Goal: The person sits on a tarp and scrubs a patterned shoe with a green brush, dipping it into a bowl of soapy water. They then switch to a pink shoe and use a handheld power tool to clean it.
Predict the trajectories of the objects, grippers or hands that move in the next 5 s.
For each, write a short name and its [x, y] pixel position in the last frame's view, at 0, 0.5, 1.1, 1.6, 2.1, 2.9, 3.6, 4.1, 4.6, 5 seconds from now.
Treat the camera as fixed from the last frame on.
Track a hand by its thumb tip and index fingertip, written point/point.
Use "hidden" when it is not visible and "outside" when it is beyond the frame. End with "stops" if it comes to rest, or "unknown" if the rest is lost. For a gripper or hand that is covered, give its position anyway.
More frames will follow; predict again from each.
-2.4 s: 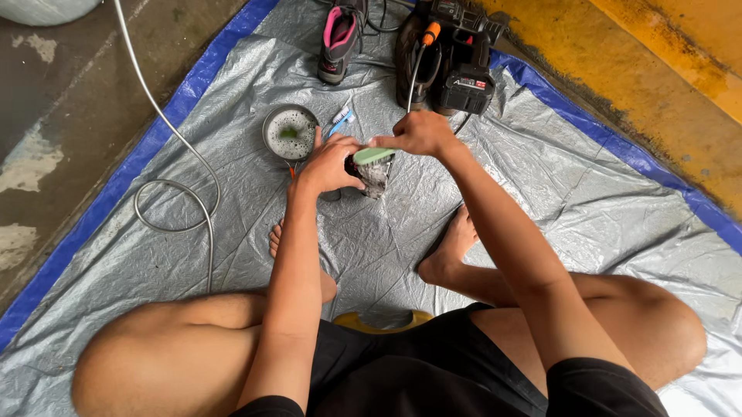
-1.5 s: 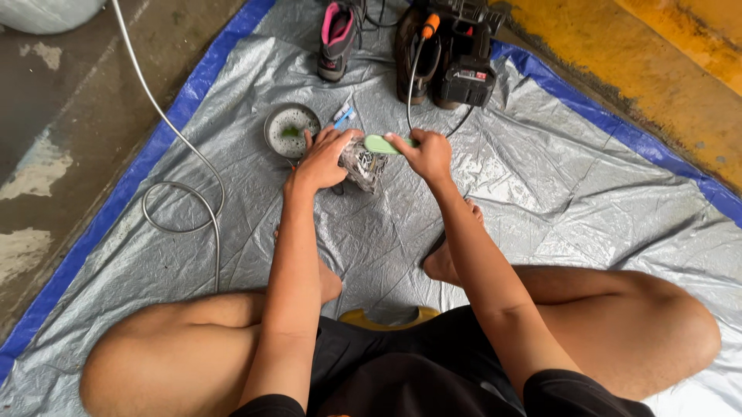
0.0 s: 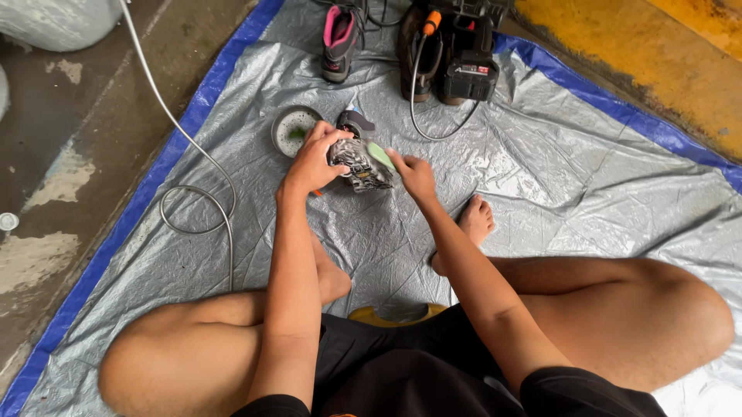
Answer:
grey shoe with patterned sole: [358, 161] [361, 160] [360, 156] [345, 161] [348, 154] stops
green scrub brush: [384, 158] [393, 165] [384, 144] [350, 151] [350, 135] [364, 153] [366, 160] [368, 164] stops
left hand: [347, 171]/[353, 137] [353, 162]/[350, 129] [363, 177]/[345, 137] [352, 182]/[335, 142] [360, 173]/[337, 139] [360, 175]/[337, 135] [361, 175]/[335, 132] [361, 177]/[341, 135] stops
right hand: [385, 154]/[393, 175] [399, 163]/[405, 186] [389, 150]/[388, 170] [357, 164]/[356, 145] [357, 149]/[357, 133] [368, 164]/[370, 147] [370, 171]/[370, 152] [376, 164]/[373, 154] [377, 162]/[380, 168] [378, 161]/[381, 169]

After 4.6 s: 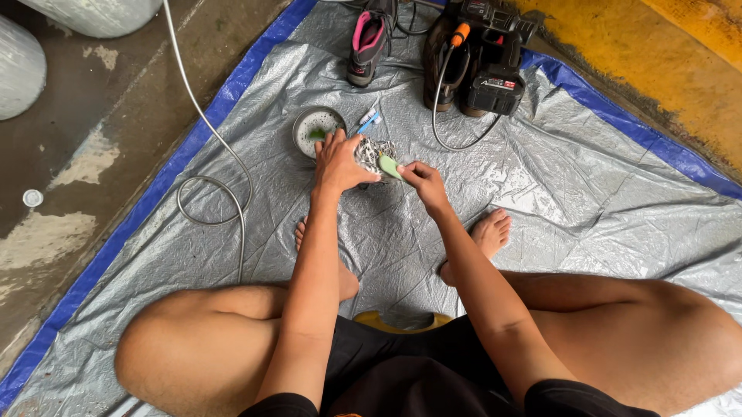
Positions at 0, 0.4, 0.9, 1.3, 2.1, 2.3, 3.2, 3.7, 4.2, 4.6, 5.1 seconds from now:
green scrub brush: [391, 168] [392, 167] [391, 165] [390, 165] [388, 160] [381, 154] [385, 147] [385, 143] [378, 152] [378, 146] [386, 145]
right hand: [397, 167]/[399, 174] [398, 166]/[400, 174] [399, 165]/[401, 173] [396, 163]/[398, 173] [395, 160]/[404, 174] [385, 153]/[397, 168] [391, 148]/[400, 166] [387, 146]/[395, 166] [383, 149]/[387, 170] [388, 140]/[398, 161] [392, 151]/[407, 170]

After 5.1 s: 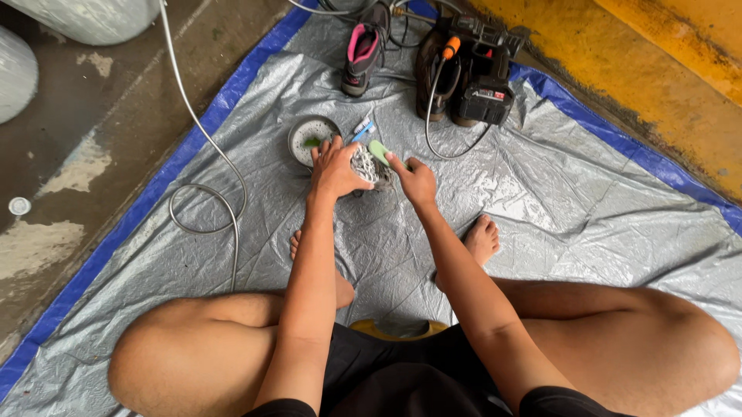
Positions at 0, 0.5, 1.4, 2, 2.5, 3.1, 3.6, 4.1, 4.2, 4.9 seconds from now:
grey shoe with patterned sole: [368, 168] [367, 167] [365, 171] [365, 164] [358, 165] [357, 163] [354, 162] [353, 162] [354, 162] [379, 169]
green scrub brush: [380, 153] [377, 151] [375, 158] [361, 159] [368, 159] [366, 163] [366, 167] [365, 162] [365, 162] [389, 168]
left hand: [372, 191]/[359, 147] [372, 189]/[358, 148] [375, 190]/[360, 143] [369, 186]/[348, 144] [368, 186]/[350, 147] [365, 184]/[347, 148] [354, 179]/[340, 138] [352, 176]/[340, 135] [353, 177]/[341, 137] [370, 193]/[352, 161]
right hand: [386, 158]/[401, 177] [383, 156]/[398, 172] [378, 160]/[384, 184] [372, 177]/[370, 162] [370, 175]/[370, 158] [373, 196]/[369, 161] [375, 200]/[367, 167] [370, 181]/[370, 162] [371, 181]/[370, 163] [391, 184]/[394, 169]

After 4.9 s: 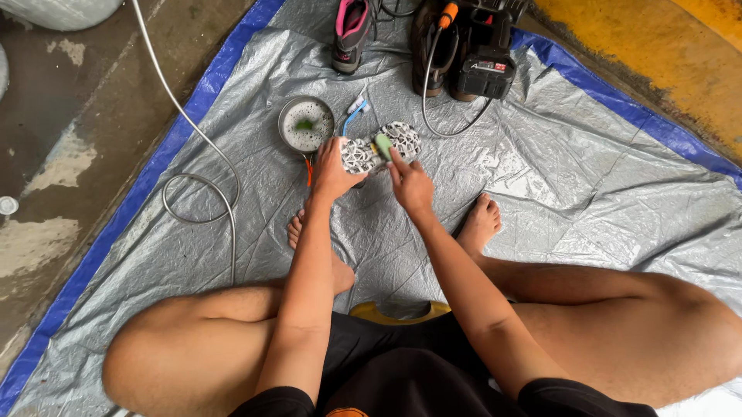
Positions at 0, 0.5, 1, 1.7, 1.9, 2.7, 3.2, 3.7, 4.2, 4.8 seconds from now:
grey shoe with patterned sole: [374, 149] [374, 149] [378, 148] [362, 132] [362, 133] [370, 150] [367, 153] [367, 155] [373, 155] [376, 153]
green scrub brush: [385, 147] [387, 146] [399, 144] [440, 115] [441, 115] [385, 141] [376, 140] [370, 138] [372, 137] [365, 156]
left hand: [366, 175]/[346, 142] [364, 178]/[348, 146] [365, 176]/[351, 143] [335, 167]/[321, 127] [336, 168]/[322, 129] [360, 174]/[355, 136] [352, 177]/[347, 142] [351, 178]/[353, 145] [353, 178]/[357, 145] [354, 176]/[352, 143]
right hand: [387, 164]/[390, 148] [388, 163]/[390, 148] [395, 155]/[411, 140] [400, 127]/[423, 124] [400, 127]/[424, 123] [389, 153]/[391, 139] [379, 153]/[385, 139] [361, 155]/[371, 137] [372, 151]/[378, 135] [364, 175]/[372, 153]

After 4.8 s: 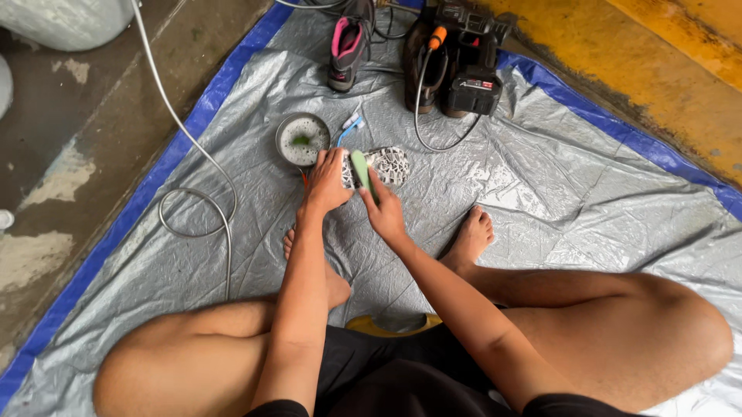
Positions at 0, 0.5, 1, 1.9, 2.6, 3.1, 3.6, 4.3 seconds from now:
grey shoe with patterned sole: [371, 168] [372, 168] [371, 167] [370, 164] [369, 165] [368, 163] [359, 175] [357, 178]
green scrub brush: [361, 170] [364, 174] [365, 184] [368, 182] [375, 178] [373, 178] [366, 178] [368, 174]
left hand: [350, 190]/[347, 158] [350, 190]/[348, 157] [350, 189]/[344, 156] [350, 189]/[340, 152] [351, 186]/[339, 155] [352, 183]/[337, 148] [351, 173]/[328, 160] [350, 172]/[327, 164]
right hand: [360, 189]/[367, 168] [366, 191]/[370, 175] [367, 203]/[369, 183] [372, 197]/[374, 183] [374, 193]/[379, 177] [367, 196]/[375, 177] [370, 193]/[375, 176] [366, 186]/[369, 171]

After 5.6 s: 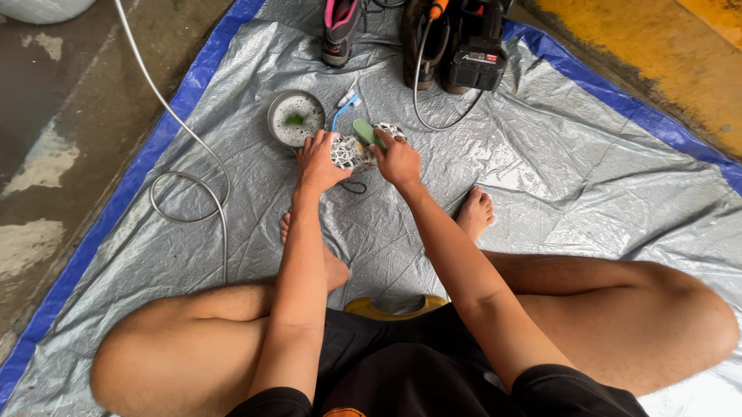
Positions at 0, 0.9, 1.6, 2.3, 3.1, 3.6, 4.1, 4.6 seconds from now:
grey shoe with patterned sole: [362, 151] [359, 149] [362, 149] [360, 147] [365, 145] [367, 143] [368, 144] [368, 134]
green scrub brush: [368, 133] [366, 132] [362, 138] [361, 138] [363, 141] [366, 157] [369, 160] [420, 127]
right hand: [372, 147]/[376, 130] [368, 144]/[368, 132] [361, 152]/[364, 138] [359, 156]/[362, 141] [367, 159]/[369, 141] [361, 180]/[371, 156] [368, 182]/[377, 157] [389, 133]/[403, 139]

